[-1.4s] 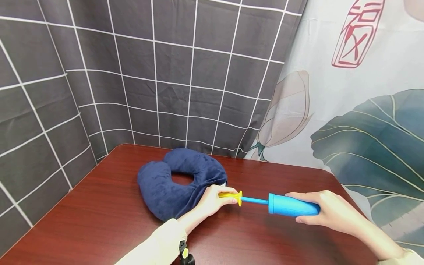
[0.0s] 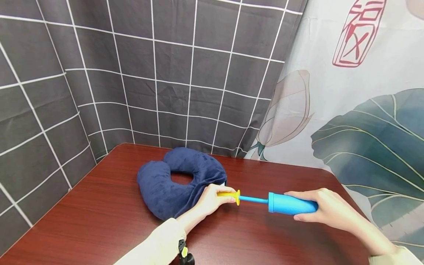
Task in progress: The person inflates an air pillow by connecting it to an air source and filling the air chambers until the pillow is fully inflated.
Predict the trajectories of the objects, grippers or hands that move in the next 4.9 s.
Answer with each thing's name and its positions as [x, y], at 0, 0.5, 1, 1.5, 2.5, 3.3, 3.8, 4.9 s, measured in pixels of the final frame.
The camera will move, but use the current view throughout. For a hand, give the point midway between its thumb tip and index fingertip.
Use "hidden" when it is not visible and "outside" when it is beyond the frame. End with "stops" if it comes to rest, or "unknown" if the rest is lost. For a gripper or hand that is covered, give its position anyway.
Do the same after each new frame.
blue hand pump with yellow nozzle: [287, 205] [270, 201] [259, 201] [270, 203] [308, 211] [280, 206] [263, 202] [289, 207]
right hand: [293, 208] [275, 203] [263, 204] [276, 207] [321, 216] [285, 210] [266, 206] [299, 210]

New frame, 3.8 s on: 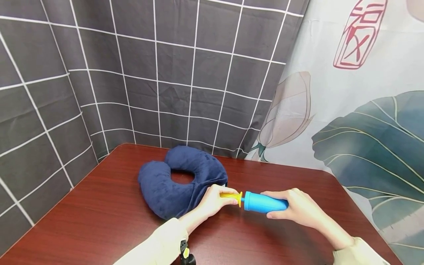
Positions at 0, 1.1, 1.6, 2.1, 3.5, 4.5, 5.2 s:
blue hand pump with yellow nozzle: [263, 203] [289, 208] [310, 212] [301, 209] [262, 201] [301, 208] [306, 211]
right hand: [267, 207] [299, 211] [323, 216] [310, 212] [268, 204] [313, 212] [321, 215]

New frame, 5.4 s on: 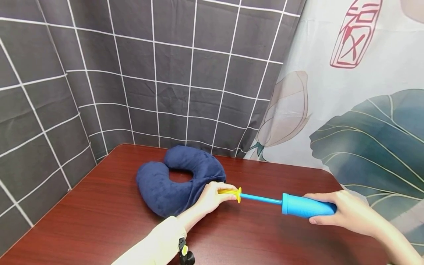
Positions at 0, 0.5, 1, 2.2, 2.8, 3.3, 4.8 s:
blue hand pump with yellow nozzle: [300, 207] [280, 201] [262, 196] [283, 196] [307, 200] [310, 199] [262, 189]
left hand: [240, 195] [241, 194] [242, 193] [243, 190] [243, 190] [244, 189] [244, 186]
right hand: [311, 211] [287, 205] [267, 200] [290, 200] [323, 204] [324, 203] [267, 191]

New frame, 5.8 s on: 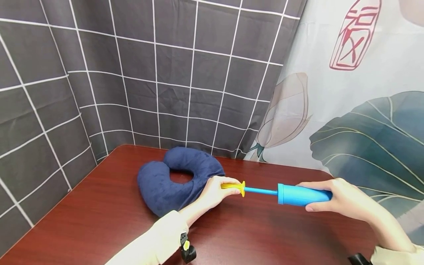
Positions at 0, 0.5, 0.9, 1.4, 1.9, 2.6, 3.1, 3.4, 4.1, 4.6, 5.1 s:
blue hand pump with yellow nozzle: [296, 196] [313, 200] [307, 199] [287, 192] [266, 189] [266, 190] [279, 193] [291, 197] [311, 199] [309, 199] [293, 194]
right hand: [306, 198] [328, 201] [318, 201] [292, 195] [270, 191] [270, 193] [286, 196] [300, 199] [327, 201] [322, 200] [300, 196]

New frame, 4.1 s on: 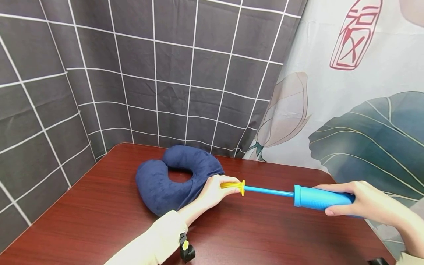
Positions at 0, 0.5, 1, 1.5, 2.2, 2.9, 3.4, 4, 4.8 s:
blue hand pump with yellow nozzle: [310, 198] [308, 198] [292, 193] [274, 189] [263, 189] [263, 190] [263, 190] [261, 189] [258, 188]
left hand: [244, 187] [244, 187] [243, 186] [243, 185] [244, 185] [229, 169] [217, 183] [212, 181] [208, 180]
right hand: [326, 200] [321, 199] [299, 196] [278, 192] [265, 190] [266, 192] [265, 192] [254, 188] [246, 190]

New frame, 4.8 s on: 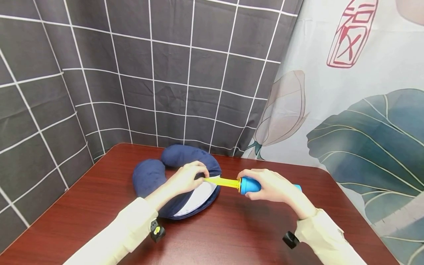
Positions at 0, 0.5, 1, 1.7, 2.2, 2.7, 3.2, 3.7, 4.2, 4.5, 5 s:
blue hand pump with yellow nozzle: [256, 187] [257, 188] [257, 195] [258, 195] [267, 197] [273, 189] [280, 185] [283, 190] stops
right hand: [245, 188] [246, 189] [247, 194] [249, 195] [256, 195] [264, 185] [274, 178] [278, 183] [278, 183] [278, 183] [272, 175]

